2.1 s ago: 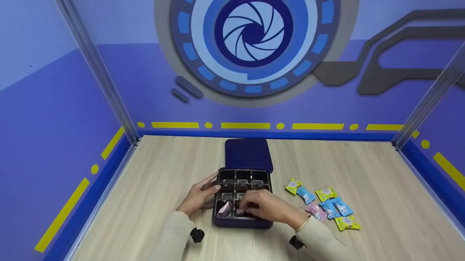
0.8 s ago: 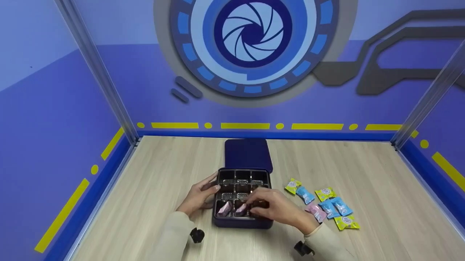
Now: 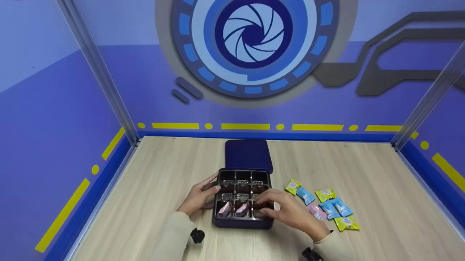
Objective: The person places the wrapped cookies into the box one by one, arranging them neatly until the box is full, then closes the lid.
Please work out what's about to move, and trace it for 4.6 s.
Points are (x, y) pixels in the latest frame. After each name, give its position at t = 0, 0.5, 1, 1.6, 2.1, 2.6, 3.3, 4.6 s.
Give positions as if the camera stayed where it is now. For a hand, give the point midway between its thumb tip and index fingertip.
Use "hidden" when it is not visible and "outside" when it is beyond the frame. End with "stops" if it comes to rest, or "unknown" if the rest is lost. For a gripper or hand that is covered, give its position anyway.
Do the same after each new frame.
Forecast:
right hand: (261, 209) (268, 207) (275, 208) (288, 207) (297, 207) (303, 208) (311, 209) (312, 215)

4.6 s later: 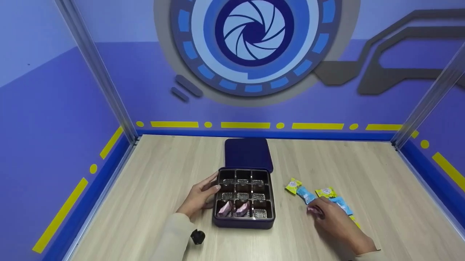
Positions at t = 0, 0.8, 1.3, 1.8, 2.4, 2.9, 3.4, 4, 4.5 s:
pink wrapped cookie: (314, 210) (312, 208) (309, 208) (305, 207) (301, 204) (296, 203) (290, 201) (283, 199) (277, 199)
right hand: (312, 214) (310, 209) (308, 209) (304, 208) (300, 206) (295, 204) (290, 203) (282, 200) (278, 201)

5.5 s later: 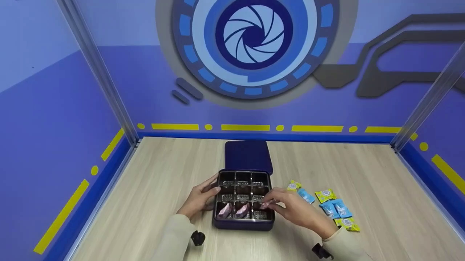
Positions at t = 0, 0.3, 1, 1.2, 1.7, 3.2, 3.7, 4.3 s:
pink wrapped cookie: (266, 205) (263, 207) (260, 211) stops
right hand: (267, 207) (265, 209) (262, 212) (262, 213) (262, 213) (262, 216) (265, 211) (272, 207)

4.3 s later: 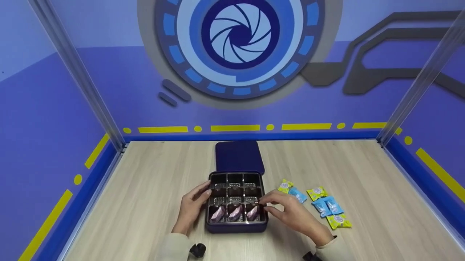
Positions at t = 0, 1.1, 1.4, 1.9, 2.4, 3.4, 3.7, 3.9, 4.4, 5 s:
right hand: (265, 208) (276, 193) (281, 190) (285, 186) stops

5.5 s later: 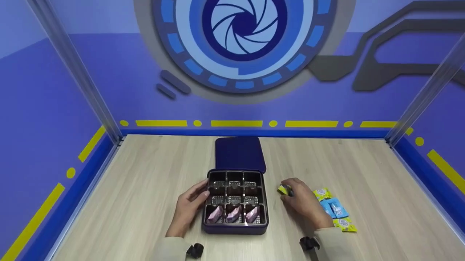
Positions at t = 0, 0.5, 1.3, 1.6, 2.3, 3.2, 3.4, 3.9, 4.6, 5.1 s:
yellow wrapped cookie: (283, 190) (285, 188) (288, 185) (290, 184) (291, 182) (288, 182) (287, 182) (283, 184) (271, 179) (267, 178)
right hand: (284, 191) (285, 190) (288, 188) (289, 186) (290, 185) (291, 186) (290, 184) (285, 186) (275, 182) (269, 181)

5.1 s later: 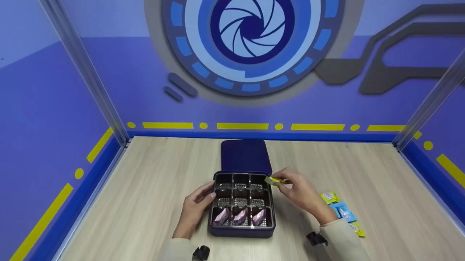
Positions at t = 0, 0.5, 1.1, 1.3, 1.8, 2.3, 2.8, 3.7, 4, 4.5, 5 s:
yellow wrapped cookie: (273, 181) (267, 181) (258, 183) (255, 183) (249, 184) (242, 185) (235, 187) (228, 190) (226, 192) (224, 196) (223, 197)
right hand: (276, 184) (270, 185) (261, 186) (259, 185) (253, 185) (246, 186) (239, 189) (231, 191) (228, 194) (226, 197) (224, 199)

